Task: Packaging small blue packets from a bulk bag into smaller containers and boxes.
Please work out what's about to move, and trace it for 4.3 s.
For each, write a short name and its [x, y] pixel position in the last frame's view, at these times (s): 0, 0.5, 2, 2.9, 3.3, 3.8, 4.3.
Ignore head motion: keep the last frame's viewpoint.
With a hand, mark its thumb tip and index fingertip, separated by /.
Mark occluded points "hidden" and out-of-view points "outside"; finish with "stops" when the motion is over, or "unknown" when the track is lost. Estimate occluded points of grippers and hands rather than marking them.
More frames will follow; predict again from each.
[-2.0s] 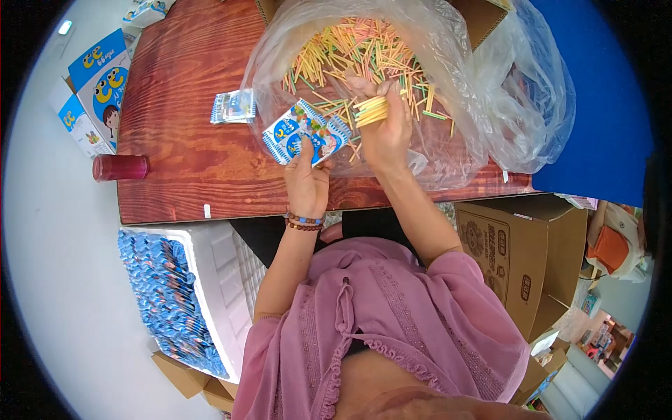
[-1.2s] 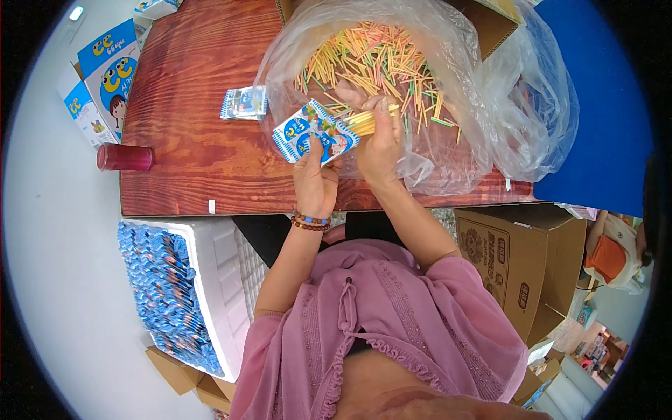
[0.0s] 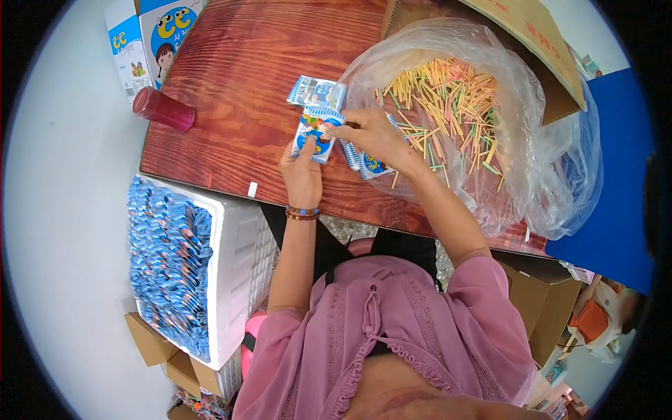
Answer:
small blue candy packet: [316, 134] [314, 113] stops
small blue candy packet: hidden [381, 157] [378, 161] [363, 165] [368, 169] [376, 172] [379, 172]
bunch of candy sticks: hidden hidden hidden hidden [415, 73] [443, 126] [441, 135]
left hand: [309, 139]/[308, 127] [332, 144]/[320, 131] [359, 152]/[367, 152] [348, 159]/[354, 156] [353, 162]/[358, 158] [363, 163]/[367, 159] [366, 163]/[370, 159]
right hand: [330, 131]/[336, 136] [360, 108]/[362, 105] [403, 174]/[402, 165] [391, 74]/[405, 70] [413, 85]/[417, 86] [429, 127]/[427, 118] [432, 134]/[430, 126]

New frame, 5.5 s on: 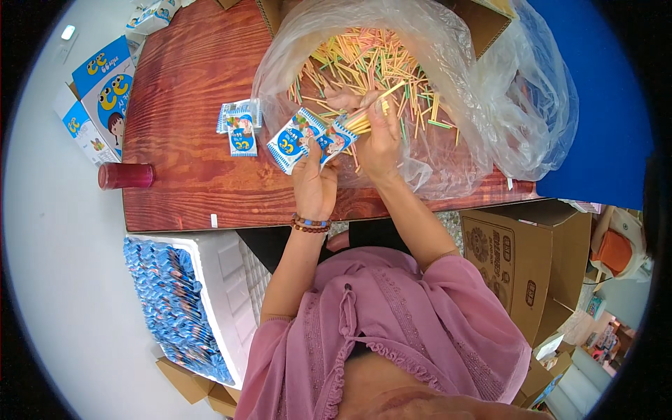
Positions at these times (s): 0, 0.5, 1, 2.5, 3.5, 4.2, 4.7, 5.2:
small blue candy packet: [332, 143] [333, 139] [333, 138] [307, 137] [255, 144] [250, 164] [241, 141] [240, 144]
bunch of candy sticks: [365, 118] [363, 117] [354, 121] [305, 121] hidden hidden hidden hidden
left hand: [311, 141]/[320, 137] [312, 139]/[319, 133] [308, 138]/[318, 128] [294, 137]/[304, 125] [241, 153]/[248, 133] [254, 167]/[252, 159] [248, 151]/[229, 141] [291, 146]/[274, 137]
right hand: [374, 102]/[361, 103] [358, 110]/[346, 111] [366, 102]/[334, 89] [311, 89]/[289, 84] [287, 124]/[278, 109] [262, 153]/[268, 154] [245, 124]/[258, 124] [368, 104]/[377, 97]

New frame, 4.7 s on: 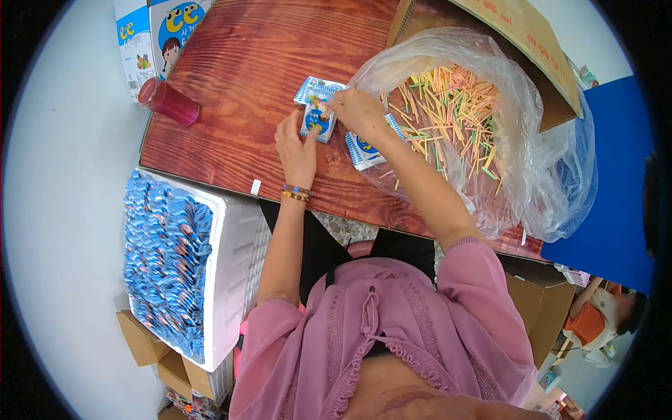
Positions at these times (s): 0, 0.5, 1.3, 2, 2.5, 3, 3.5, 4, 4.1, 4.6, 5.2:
small blue candy packet: hidden [374, 137] [363, 127] [374, 141] [381, 150] [384, 165] [381, 168] [385, 171] [387, 172] [390, 176] [390, 171]
bunch of candy sticks: hidden hidden hidden hidden hidden hidden hidden [444, 86] [450, 90] [463, 123] [463, 129]
left hand: [317, 132]/[301, 114] [359, 143]/[347, 128] [357, 128]/[357, 121] [365, 143]/[368, 139] [365, 145]/[373, 144] [370, 154]/[377, 154] [366, 159]/[372, 156] [369, 161]/[375, 158] [371, 162]/[377, 159] [376, 167]/[380, 162] [375, 162]/[382, 161]
right hand: [327, 105]/[336, 110] [439, 133]/[446, 130] [400, 117]/[401, 118] [394, 143]/[389, 144] [408, 170]/[408, 156] [432, 134]/[422, 129] [433, 82]/[443, 73] [441, 93]/[442, 83] [445, 98]/[446, 86] [453, 128]/[454, 120] [456, 134]/[455, 124]

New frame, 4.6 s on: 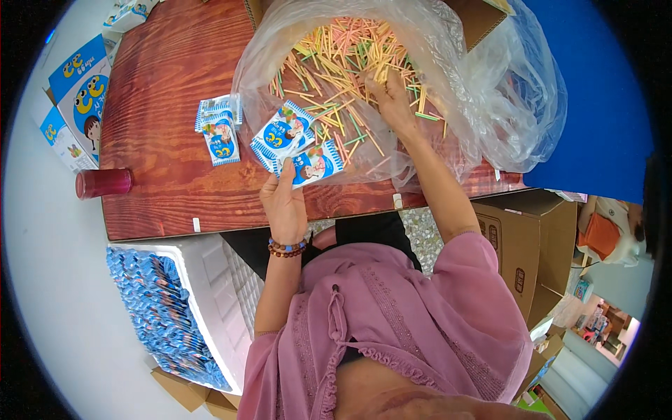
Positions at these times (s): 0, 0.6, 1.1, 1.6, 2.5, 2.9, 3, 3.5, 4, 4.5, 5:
small blue candy packet: [312, 165] [310, 160] [312, 147] [318, 133] [308, 139] [306, 136] [299, 138] [287, 139] [260, 136] [251, 154] [220, 146]
bunch of candy sticks: [379, 73] [382, 81] [387, 75] [378, 91] [353, 99] [341, 110] [332, 116] [301, 126] hidden hidden hidden
left hand: [288, 164]/[292, 156] [283, 161]/[292, 155] [284, 149]/[292, 145] [287, 137]/[299, 132] [285, 141]/[297, 132] [281, 139]/[295, 126] [278, 140]/[292, 126] [265, 145]/[280, 125] [248, 153]/[260, 132] [251, 156]/[249, 143] [223, 159]/[203, 154]
right hand: [370, 83]/[369, 75] [375, 88]/[371, 78] [382, 70]/[369, 65] [383, 75]/[363, 73] [357, 87]/[340, 80] [330, 110]/[313, 99] [326, 114]/[306, 94] [317, 116]/[296, 75] [316, 96]/[303, 89] [261, 147]/[259, 144] [223, 133]/[231, 129]

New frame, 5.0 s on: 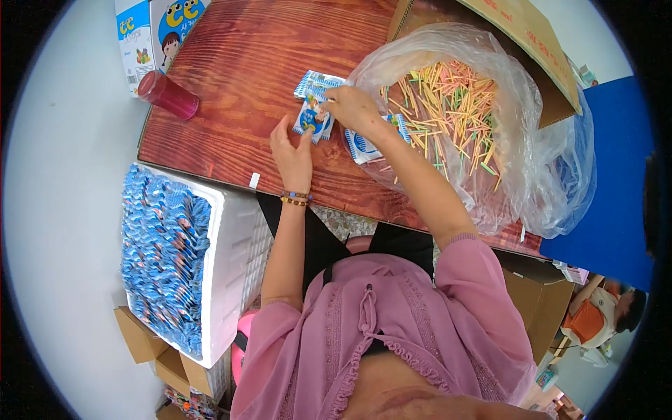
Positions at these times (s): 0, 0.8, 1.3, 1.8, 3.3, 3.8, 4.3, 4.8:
small blue candy packet: hidden [376, 128] [374, 131] [376, 137] [372, 161] stops
left hand: [308, 131]/[288, 117] [359, 137]/[346, 131] [367, 126]/[367, 122] [369, 139]/[371, 134] [356, 150]/[365, 150] [357, 152]/[365, 151] stops
right hand: [321, 107]/[326, 108] [395, 120]/[393, 114] [397, 131]/[392, 125] [394, 143]/[389, 139] [467, 115]/[458, 102] [462, 117]/[457, 99] [461, 108]/[459, 97] [445, 117]/[456, 111]

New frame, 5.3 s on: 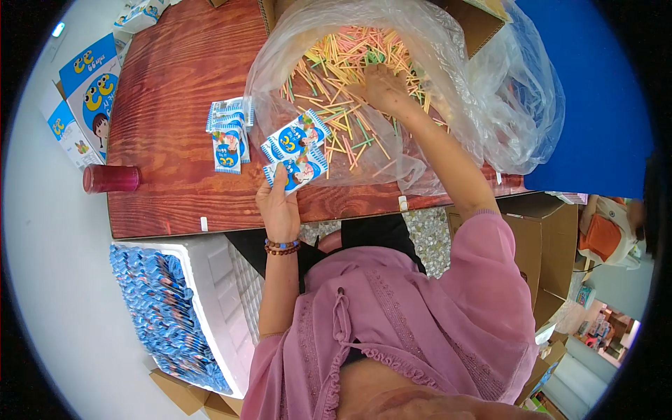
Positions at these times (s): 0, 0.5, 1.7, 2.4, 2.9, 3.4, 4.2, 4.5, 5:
small blue candy packet: [296, 170] [295, 170] hidden [309, 163] [312, 152] [317, 145] [300, 150] [287, 146] [266, 154]
bunch of candy sticks: hidden hidden [389, 81] [380, 100] [384, 97] [363, 114] [311, 137] hidden hidden
right hand: [350, 89]/[372, 72] [342, 82]/[351, 70] [375, 84]/[369, 79] [367, 101]/[360, 95] [383, 94]/[371, 88] [369, 110]/[357, 96] [331, 127]/[307, 101] [326, 120]/[307, 106] [277, 157]/[275, 148]

